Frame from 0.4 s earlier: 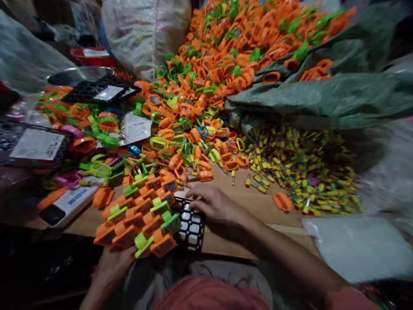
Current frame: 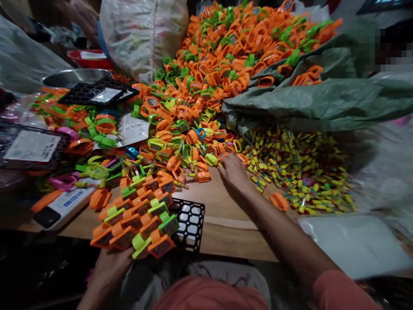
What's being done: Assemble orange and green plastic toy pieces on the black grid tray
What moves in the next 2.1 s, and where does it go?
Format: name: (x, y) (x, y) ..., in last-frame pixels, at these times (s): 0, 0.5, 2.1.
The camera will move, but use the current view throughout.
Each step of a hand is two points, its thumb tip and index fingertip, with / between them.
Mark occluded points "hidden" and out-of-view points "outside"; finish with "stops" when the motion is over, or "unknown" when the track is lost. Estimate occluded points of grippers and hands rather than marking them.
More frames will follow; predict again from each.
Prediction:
lime green toy watch piece: (212, 159) (186, 198) hidden
right hand: (220, 167)/(221, 166) (189, 213)/(179, 213) (191, 180)/(189, 175)

